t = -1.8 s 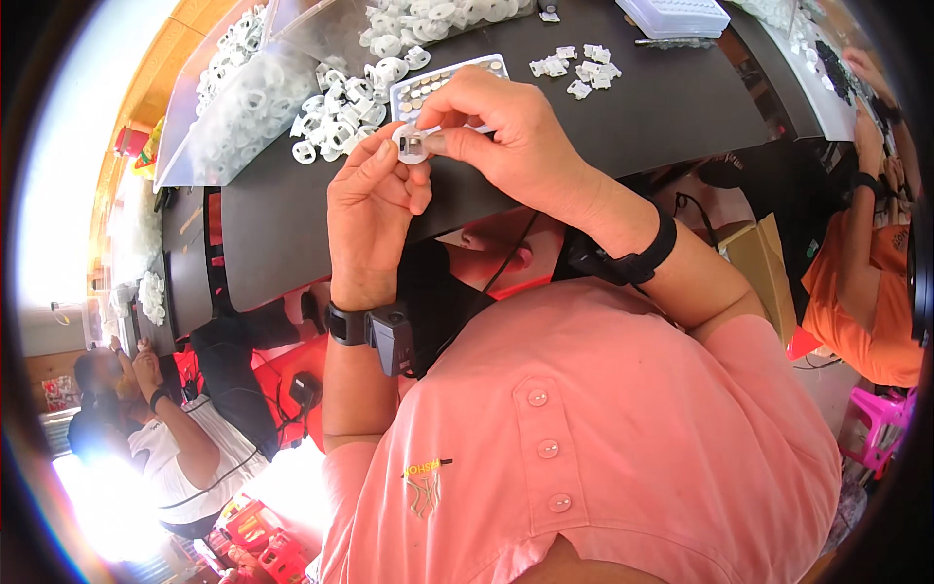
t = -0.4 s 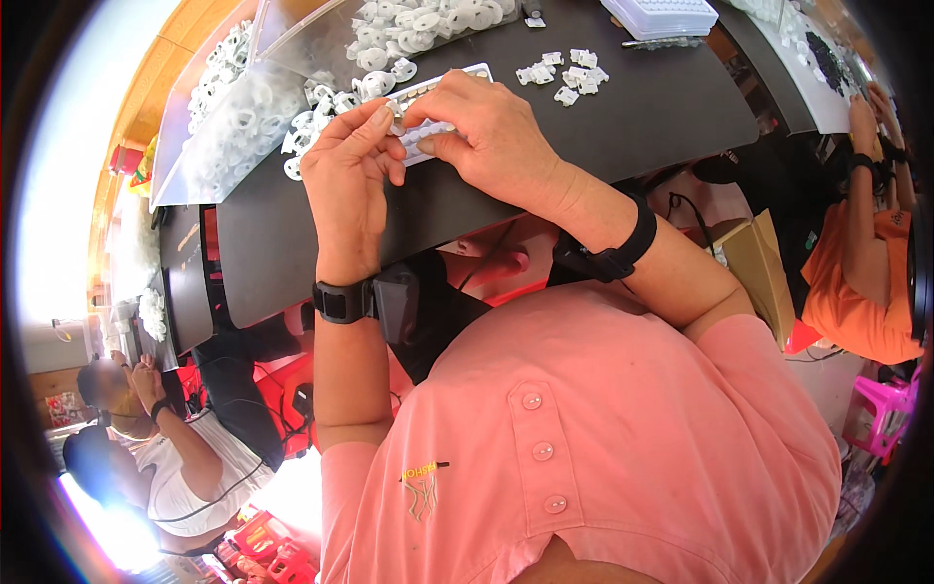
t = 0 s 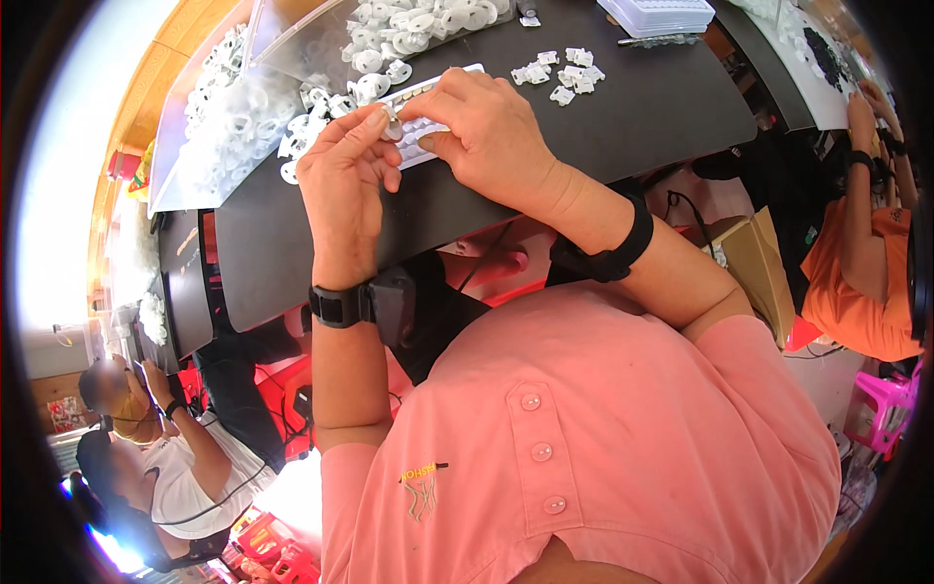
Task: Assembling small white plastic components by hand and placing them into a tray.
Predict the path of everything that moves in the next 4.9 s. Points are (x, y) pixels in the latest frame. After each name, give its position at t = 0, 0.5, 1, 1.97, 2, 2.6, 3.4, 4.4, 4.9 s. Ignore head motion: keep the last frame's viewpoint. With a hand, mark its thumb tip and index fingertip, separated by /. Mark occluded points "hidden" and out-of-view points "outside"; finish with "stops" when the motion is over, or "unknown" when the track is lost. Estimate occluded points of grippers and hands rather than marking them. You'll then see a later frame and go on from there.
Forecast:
round white plastic housing: (391, 123) (392, 121) (392, 120) (411, 127) (410, 127) (426, 131) (402, 126) (395, 138) (386, 129)
left hand: (374, 113)/(385, 108) (374, 109)/(384, 107) (376, 107)/(385, 105) (398, 116)/(403, 110) (399, 116)/(404, 111) (414, 122)/(415, 117) (373, 116)/(405, 105) (363, 131)/(392, 120) (360, 116)/(385, 118)
right hand: (431, 135)/(415, 117) (430, 142)/(411, 121) (428, 139)/(417, 118) (429, 128)/(432, 115) (428, 130)/(433, 116) (436, 130)/(445, 121) (426, 137)/(422, 117) (428, 143)/(422, 125) (425, 153)/(405, 137)

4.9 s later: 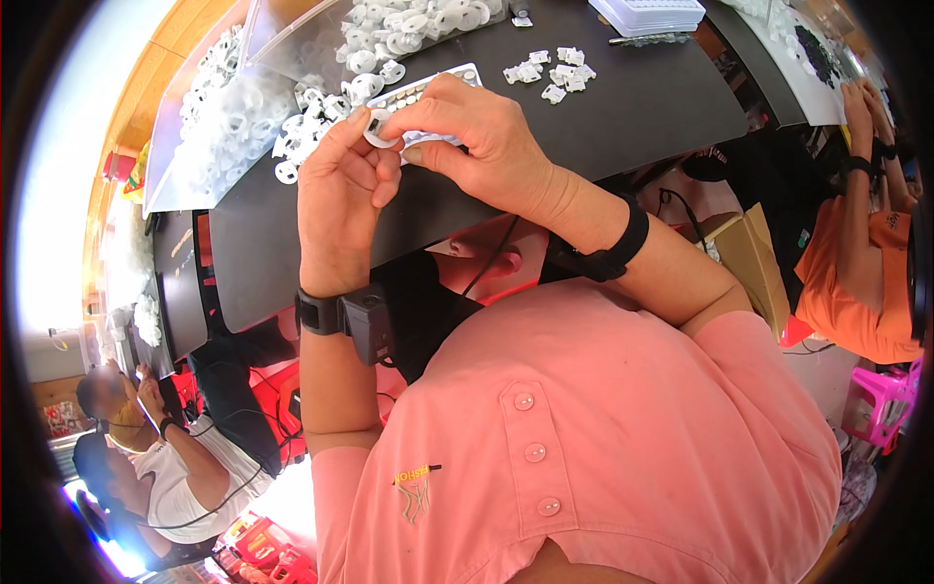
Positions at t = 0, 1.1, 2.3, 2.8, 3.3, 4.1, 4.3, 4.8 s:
round white plastic housing: (379, 128) (373, 125) (389, 105) (389, 108) (391, 156) (384, 171) (389, 172) (392, 179)
left hand: (354, 115)/(379, 118) (354, 106)/(370, 114) (373, 87)/(386, 88) (381, 95)/(380, 88) (362, 162)/(381, 136) (364, 181)/(375, 150) stops
right hand: (419, 152)/(399, 136) (422, 153)/(392, 126) (422, 141)/(406, 104) (434, 115)/(436, 93) (434, 111)/(452, 107) (404, 184)/(403, 162) (403, 192)/(388, 158) (407, 194)/(369, 173)

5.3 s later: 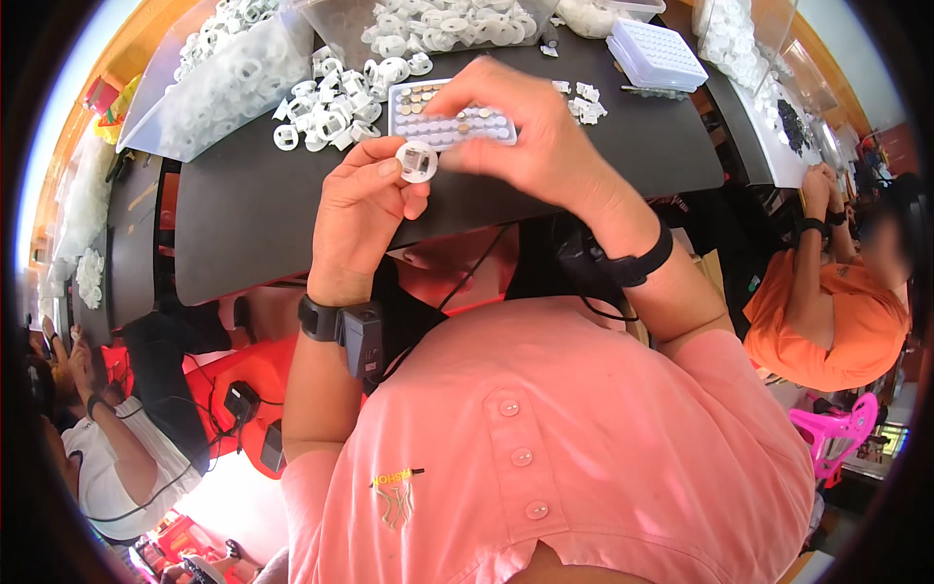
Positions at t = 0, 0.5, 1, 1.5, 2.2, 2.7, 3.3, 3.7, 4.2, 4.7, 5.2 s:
silver button battery: hidden hidden (444, 134) (416, 162) hidden hidden hidden hidden hidden hidden hidden
right hand: (459, 153)/(446, 119) (475, 127)/(472, 123) (459, 131)/(464, 124) (426, 154)/(431, 149) (488, 94)/(485, 89) (475, 112)/(467, 107) (482, 114)/(468, 111) (477, 117)/(468, 113) (478, 117)/(471, 113) (481, 119)/(478, 112) (425, 153)/(430, 149)

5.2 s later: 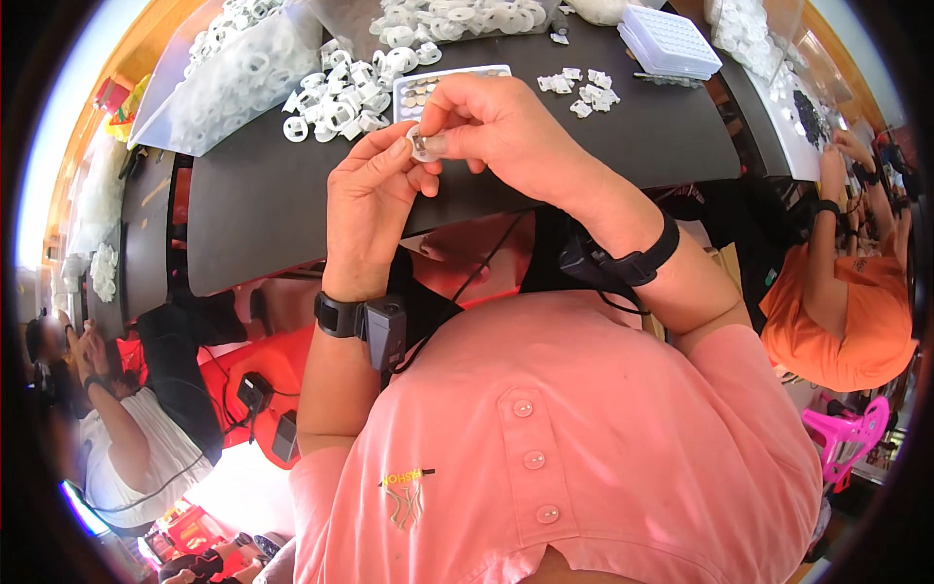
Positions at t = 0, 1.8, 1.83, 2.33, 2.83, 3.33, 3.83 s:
round white plastic housing: (423, 143) (425, 152) (425, 152) (417, 146) (424, 147) (444, 149) (443, 135)
left hand: (397, 138)/(415, 125) (406, 141)/(419, 133) (406, 141)/(418, 134) (393, 137)/(414, 127) (392, 138)/(413, 121) (422, 152)/(427, 121) (437, 152)/(431, 117)
right hand: (431, 141)/(435, 138) (430, 152)/(432, 145) (430, 154)/(431, 146) (422, 150)/(434, 137) (425, 140)/(426, 129) (442, 140)/(446, 138) (452, 134)/(456, 126)

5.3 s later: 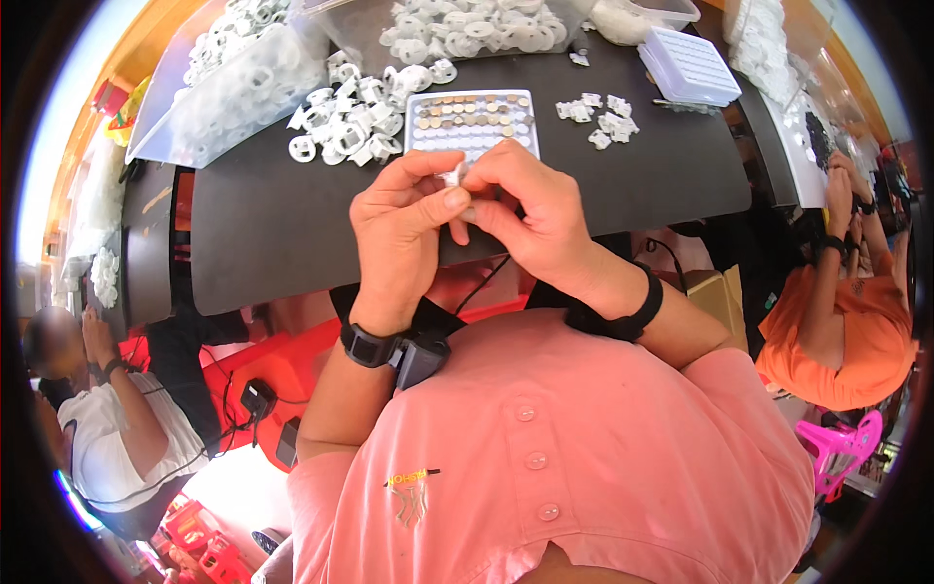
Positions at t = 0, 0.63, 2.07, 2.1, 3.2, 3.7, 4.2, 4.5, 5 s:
round white plastic housing: (457, 177) (442, 187) (425, 170) (422, 169) (420, 173) (422, 173) (422, 173) (427, 183) (442, 190)
small white plastic cover: (600, 139) (594, 157) (520, 184) (502, 182) (428, 173) (430, 172) (429, 172) (432, 183) (445, 188)
silver button battery: hidden (442, 187) (425, 170) (422, 169) hidden hidden hidden hidden hidden
left hand: (458, 193)/(454, 155) (428, 191)/(435, 160) (395, 175)/(414, 145) (395, 175)/(414, 145) (388, 168)/(416, 143) (391, 167)/(416, 145) (391, 167)/(417, 146) (398, 177)/(421, 159) (413, 177)/(435, 168)
right hand: (467, 206)/(475, 192) (614, 161)/(607, 157) (528, 189)/(538, 179) (507, 181)/(515, 173) (428, 169)/(429, 172) (434, 164)/(436, 172) (434, 168)/(443, 173) (436, 172)/(446, 166) (436, 185)/(435, 168)

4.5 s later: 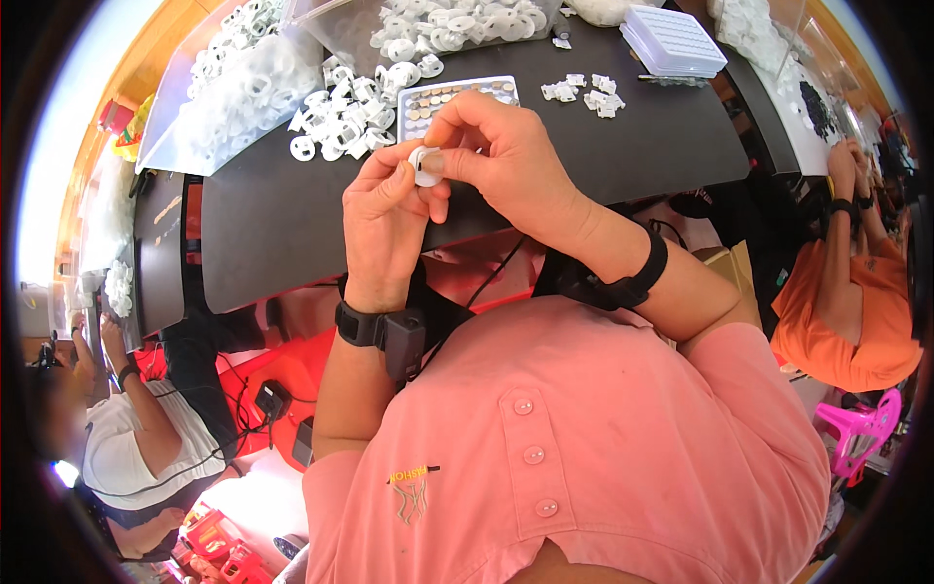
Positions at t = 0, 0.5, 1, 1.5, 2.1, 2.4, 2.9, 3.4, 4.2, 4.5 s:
round white plastic housing: (426, 165) (441, 170) (454, 52) hidden hidden hidden hidden hidden hidden hidden
round white plastic housing: (302, 149) (302, 149) (302, 149) (310, 158) (419, 170) (427, 159) (434, 168) (429, 166) (451, 165) (448, 163)
white tray of button batteries: (458, 114) (458, 114) (458, 114) (458, 114) (458, 114) (458, 114) (458, 114) (462, 132) (471, 127) (471, 127)
left hand: (399, 160)/(420, 143) (412, 159)/(434, 151) (361, 134)/(375, 130) (314, 160)/(303, 141) (402, 165)/(401, 154) (427, 182)/(416, 144) (432, 188)/(417, 153) (404, 175)/(422, 147) (424, 172)/(445, 145) (424, 171)/(443, 144)
right hand: (434, 153)/(443, 147) (433, 165)/(432, 148) (454, 68)/(447, 52) (452, 81)/(451, 69) (412, 151)/(407, 145) (440, 143)/(435, 128) (448, 165)/(449, 149) (512, 169)/(510, 162) (513, 113)/(510, 109) (517, 110)/(515, 103)

